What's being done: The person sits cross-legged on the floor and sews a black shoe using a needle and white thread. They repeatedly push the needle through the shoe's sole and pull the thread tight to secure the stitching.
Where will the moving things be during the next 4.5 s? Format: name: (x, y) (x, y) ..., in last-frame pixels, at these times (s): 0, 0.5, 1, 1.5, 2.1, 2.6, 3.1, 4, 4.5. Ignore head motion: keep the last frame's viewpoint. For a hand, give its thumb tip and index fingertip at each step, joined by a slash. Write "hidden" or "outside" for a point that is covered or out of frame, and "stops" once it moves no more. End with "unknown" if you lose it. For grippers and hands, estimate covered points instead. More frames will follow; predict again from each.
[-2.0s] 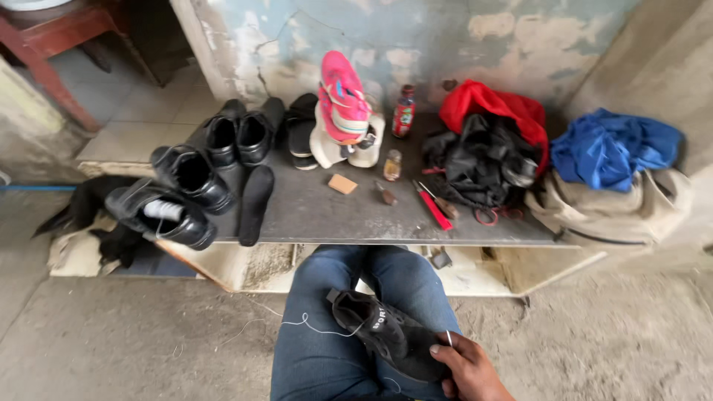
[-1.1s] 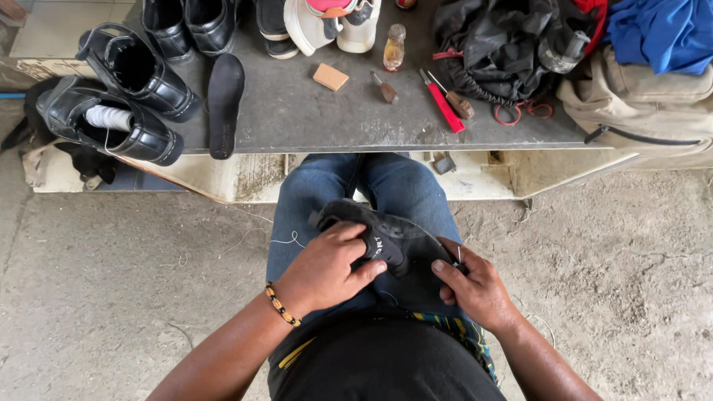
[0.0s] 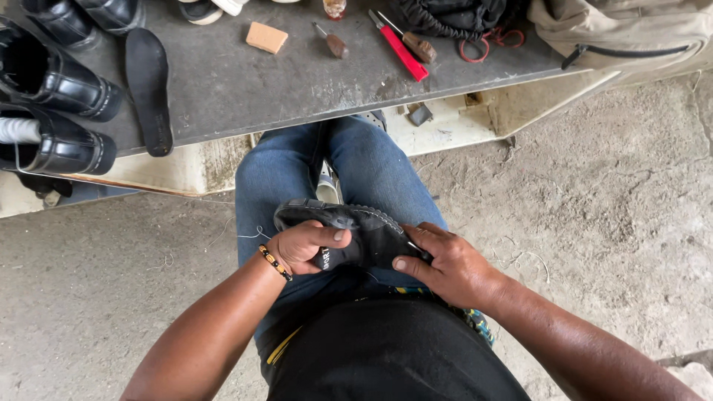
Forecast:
black SPORT shoe: (356, 232) (358, 255) (356, 255) (356, 256) (357, 259) (355, 259) (351, 260) (345, 258) (344, 258)
stitching awl needle: (421, 252) (437, 282) (436, 287) (432, 285) (424, 279) (430, 283) (428, 286) (411, 284) (404, 281)
left hand: (353, 250)/(368, 244) (358, 262)/(374, 270) (354, 260)/(367, 271) (355, 265)/(370, 274) (364, 279)/(383, 273) (362, 287)/(383, 272) (354, 287)/(372, 276) (350, 292)/(371, 275) (357, 300)/(380, 276)
right hand: (395, 268)/(397, 233) (439, 302)/(425, 276) (438, 298)/(419, 279) (442, 295)/(420, 280) (439, 288)/(429, 287) (434, 291)/(428, 290) (427, 294)/(423, 293) (410, 297)/(417, 305) (399, 294)/(417, 301)

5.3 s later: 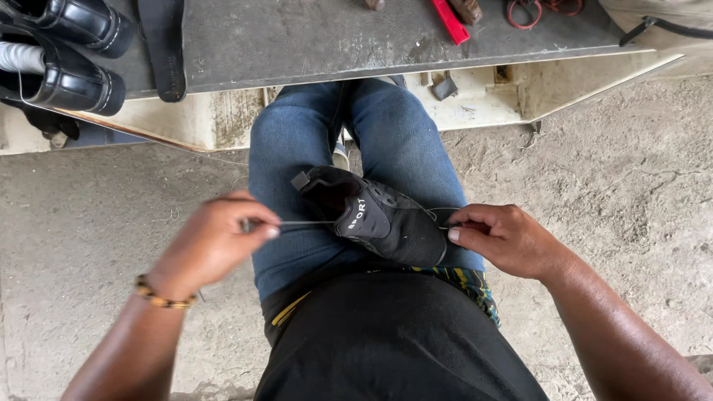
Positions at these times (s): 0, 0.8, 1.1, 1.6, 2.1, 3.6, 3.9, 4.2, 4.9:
black SPORT shoe: (377, 217) (380, 224) (380, 227) (378, 222) (377, 222) (378, 232) (378, 233) (376, 228) (380, 219)
stitching awl needle: (455, 227) (454, 235) (452, 238) (453, 230) (453, 234) (435, 241) (438, 241) (445, 239) (466, 244)
white thread: (299, 223) (444, 211) (277, 227) (269, 212) (324, 233) (284, 241) (283, 241) (444, 214) (452, 212)
left hand: (277, 242)/(284, 233) (346, 228)/(354, 236) (352, 233)/(351, 241) (211, 228)/(218, 221) (329, 224)/(339, 231) (341, 249)/(344, 258) (342, 255)/(338, 261) (343, 250)/(340, 259) (361, 237)/(356, 245)
right hand: (455, 239)/(450, 237) (460, 249)/(450, 241) (457, 251)/(451, 235) (460, 248)/(449, 232) (457, 245)/(452, 241) (438, 253)/(445, 258) (439, 255)/(445, 251) (447, 249)/(450, 252) (438, 252)/(474, 258)

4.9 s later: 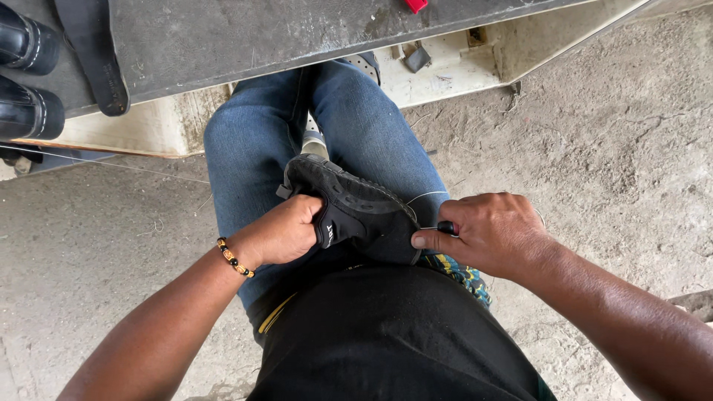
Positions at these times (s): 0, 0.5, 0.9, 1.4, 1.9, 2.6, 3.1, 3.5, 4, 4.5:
stitching awl needle: (444, 227) (456, 220) (425, 230) (429, 230) (432, 231) (441, 216) (488, 224) (475, 236) (460, 250) (433, 228)
white thread: (428, 195) (428, 219) (415, 222) (436, 221) (244, 190) (280, 198) (285, 203) (284, 196) (296, 220) (285, 209)
left hand: (338, 234)/(334, 243) (345, 229)/(342, 234) (332, 228)/(326, 224) (328, 225)/(326, 227) (181, 184)/(162, 194) (272, 210)/(264, 188) (264, 211)/(264, 208) (261, 212)/(260, 209) (289, 225)/(297, 208) (299, 228)/(283, 216)
right hand: (417, 240)/(455, 240) (423, 240)/(468, 232) (427, 237)/(425, 249) (519, 218)/(514, 240) (412, 253)/(429, 236) (436, 227)/(428, 215) (496, 232)/(476, 228) unknown

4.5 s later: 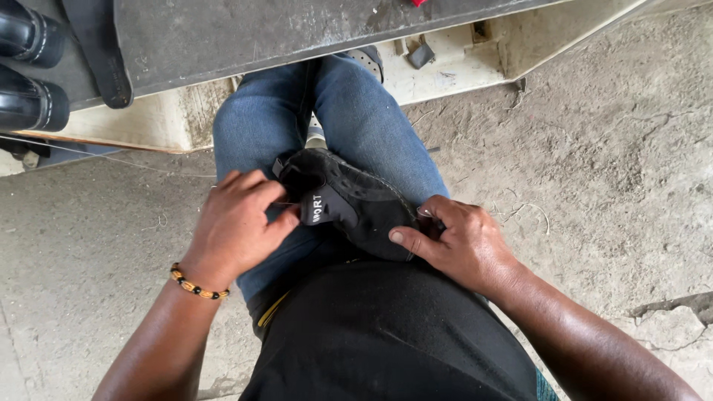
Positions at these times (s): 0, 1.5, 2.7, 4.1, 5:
black SPORT shoe: (352, 205) (323, 212) (348, 199) (338, 198) (341, 200)
stitching awl needle: (432, 224) (429, 220) (445, 211) (441, 201) (430, 212)
white thread: (285, 204) (203, 237) (203, 207) stops
left hand: (299, 222)/(283, 211) (320, 225)/(332, 226) (333, 226)/(327, 218) (333, 201)/(354, 194) (326, 205)/(351, 201)
right hand: (396, 240)/(425, 231) (393, 236)/(393, 199) (412, 224)/(415, 210) (436, 215)/(425, 211) (429, 221)/(407, 206)

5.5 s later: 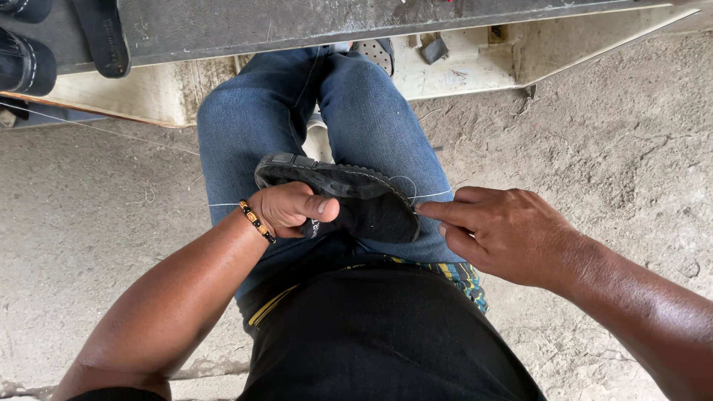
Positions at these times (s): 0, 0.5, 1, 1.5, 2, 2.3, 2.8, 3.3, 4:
black SPORT shoe: (345, 198) (344, 202) (342, 204) (341, 202) (341, 199) (353, 190) (354, 185) (355, 185) (361, 189)
stitching awl needle: (448, 225) (423, 215) (421, 216) (416, 215) (421, 213) (442, 178) (445, 174) (444, 174) (439, 187)
white thread: (224, 205) (224, 205) (224, 205) (224, 205) (224, 205) (224, 205) (224, 205) (256, 247) (248, 208)
left hand: (336, 210)/(365, 197) (336, 227)/(370, 207) (339, 243)/(374, 207) (339, 240)/(372, 205) (338, 229)/(372, 199) (324, 196)/(348, 177) (273, 213)/(256, 189) (189, 311)/(208, 305) (327, 214)/(332, 214)
right hand: (448, 226)/(424, 216) (445, 226)/(437, 227) (437, 228)/(443, 232) (420, 226)/(439, 233) (415, 223)/(438, 233) (439, 201)/(434, 190) (440, 192)/(433, 185) (444, 192)/(436, 181) (447, 203)/(437, 188)

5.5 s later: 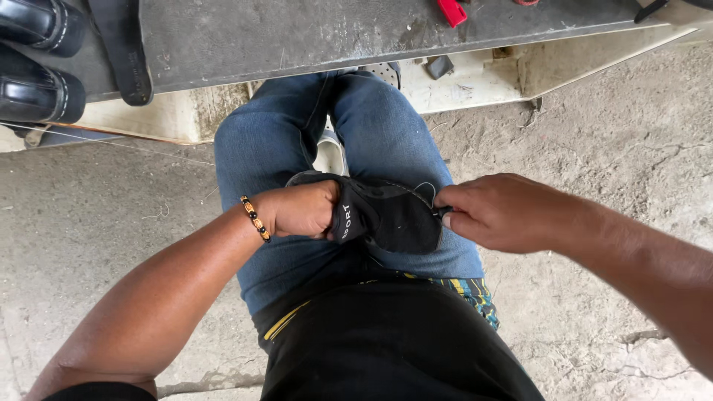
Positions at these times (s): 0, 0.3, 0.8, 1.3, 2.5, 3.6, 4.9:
stitching awl needle: (443, 211) (459, 208) (473, 206) (570, 174) (469, 203) (698, 30) (446, 213)
white thread: (426, 187) (426, 185) (441, 203) (450, 202) (293, 191) (291, 199) (296, 201)
left hand: (349, 238)/(344, 243) (366, 225)/(373, 229) (350, 223)/(339, 230) (347, 217)/(356, 221) (278, 210)/(272, 183) (268, 208)/(270, 204) (307, 211)/(275, 218)
right hand: (447, 220)/(461, 226) (437, 228)/(473, 221) (443, 229)/(473, 215) (586, 176)/(560, 195) (463, 216)/(455, 202) (695, 8)/(657, 18) (422, 222)/(445, 224)

